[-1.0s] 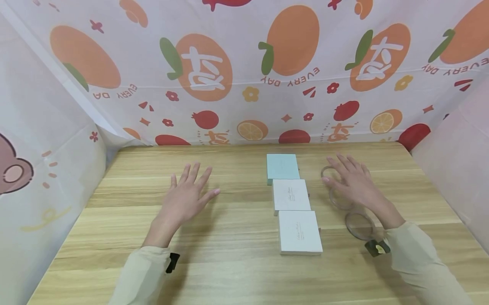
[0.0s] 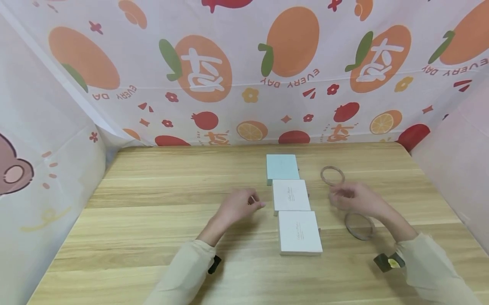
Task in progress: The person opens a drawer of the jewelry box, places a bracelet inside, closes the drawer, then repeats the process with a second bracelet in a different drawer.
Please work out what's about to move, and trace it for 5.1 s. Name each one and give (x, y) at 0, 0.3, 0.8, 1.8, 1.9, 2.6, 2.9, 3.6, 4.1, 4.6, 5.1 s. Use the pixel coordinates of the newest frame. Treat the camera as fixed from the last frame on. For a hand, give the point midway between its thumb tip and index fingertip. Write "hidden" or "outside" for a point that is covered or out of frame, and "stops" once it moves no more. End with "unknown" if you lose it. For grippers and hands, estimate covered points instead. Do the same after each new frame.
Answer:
left hand: (250, 205) (260, 216) (264, 221) stops
right hand: (321, 197) (321, 202) (320, 206) (311, 223) (310, 225) (310, 227) (310, 226) (307, 230) stops

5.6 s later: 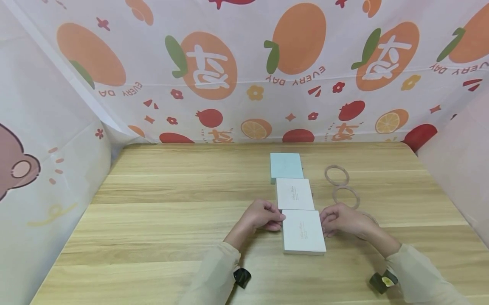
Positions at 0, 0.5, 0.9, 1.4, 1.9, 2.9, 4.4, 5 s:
right hand: (309, 228) (309, 228) (309, 227) (311, 230) (312, 230) (311, 231) (316, 233) (321, 231)

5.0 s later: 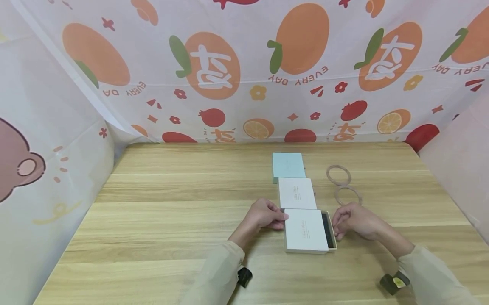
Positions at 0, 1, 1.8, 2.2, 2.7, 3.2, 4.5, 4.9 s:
black-lined jewelry box drawer: (329, 230) (335, 230) (340, 231) stops
right hand: (323, 230) (338, 229) (348, 231) (349, 233) (353, 223) (362, 206) (362, 206) (367, 203)

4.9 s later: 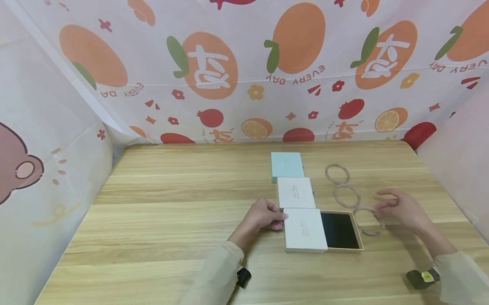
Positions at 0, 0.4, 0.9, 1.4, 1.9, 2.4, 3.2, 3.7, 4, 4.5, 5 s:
translucent pale bangle bracelet: (369, 221) (370, 214) (367, 210) (354, 217) (347, 223) (343, 230) (339, 229) stops
right hand: (366, 202) (370, 197) (365, 193) (351, 196) (344, 202) (340, 208) (343, 208) (349, 213) (349, 218) (348, 222) (347, 224)

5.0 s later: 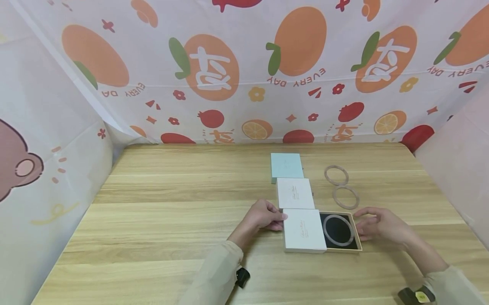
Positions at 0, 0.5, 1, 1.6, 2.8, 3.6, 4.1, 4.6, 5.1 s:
black-lined jewelry box drawer: (338, 231) (338, 231) (338, 231) (336, 231) (333, 230) (331, 230) (329, 230) (327, 230) (325, 230)
right hand: (346, 225) (346, 225) (345, 225) (343, 225) (336, 223) (329, 223) (325, 223) (321, 222) (317, 222)

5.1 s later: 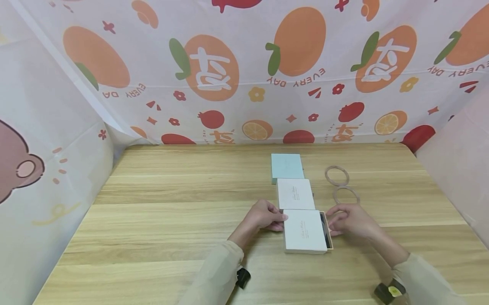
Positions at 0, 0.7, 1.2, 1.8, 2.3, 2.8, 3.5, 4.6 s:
left hand: (272, 220) (273, 220) (272, 220) (272, 220) (271, 217) (266, 207) (268, 202) (268, 203)
right hand: (317, 222) (311, 222) (311, 223) (312, 223) (313, 221) (315, 220) (315, 219) (313, 202)

